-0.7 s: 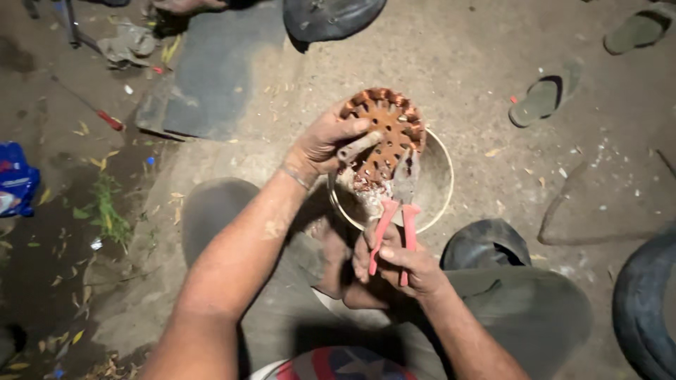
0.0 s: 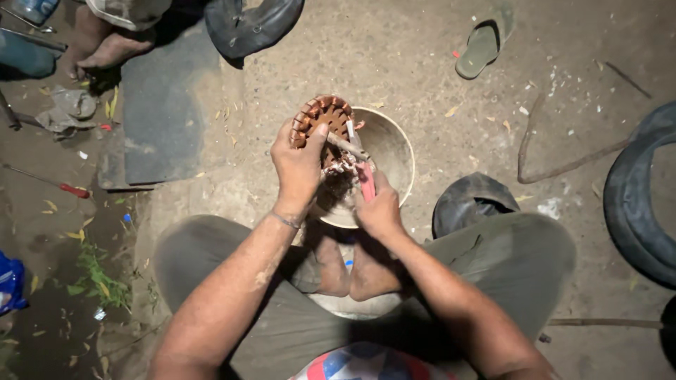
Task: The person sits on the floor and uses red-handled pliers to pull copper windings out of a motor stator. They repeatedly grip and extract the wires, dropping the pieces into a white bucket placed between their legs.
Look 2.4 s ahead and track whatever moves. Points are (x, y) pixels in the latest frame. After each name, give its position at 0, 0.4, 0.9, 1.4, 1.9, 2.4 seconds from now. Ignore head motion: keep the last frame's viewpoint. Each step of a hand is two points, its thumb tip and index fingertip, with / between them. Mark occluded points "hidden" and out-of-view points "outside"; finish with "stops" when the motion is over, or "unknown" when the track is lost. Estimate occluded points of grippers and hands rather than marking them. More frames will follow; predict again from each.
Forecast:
round motor stator with copper windings: (324, 129) (314, 128) (306, 136) (294, 128) (309, 118) (300, 131)
left hand: (324, 127)/(315, 114) (308, 128)/(299, 116) (301, 127)/(300, 118) (280, 121)/(276, 99) (303, 116)/(300, 99) (283, 122)/(289, 113)
right hand: (352, 192)/(363, 180) (364, 186)/(376, 169) (371, 187)/(380, 169) (353, 189)/(369, 172) (362, 181)/(379, 166) (388, 190)/(394, 159)

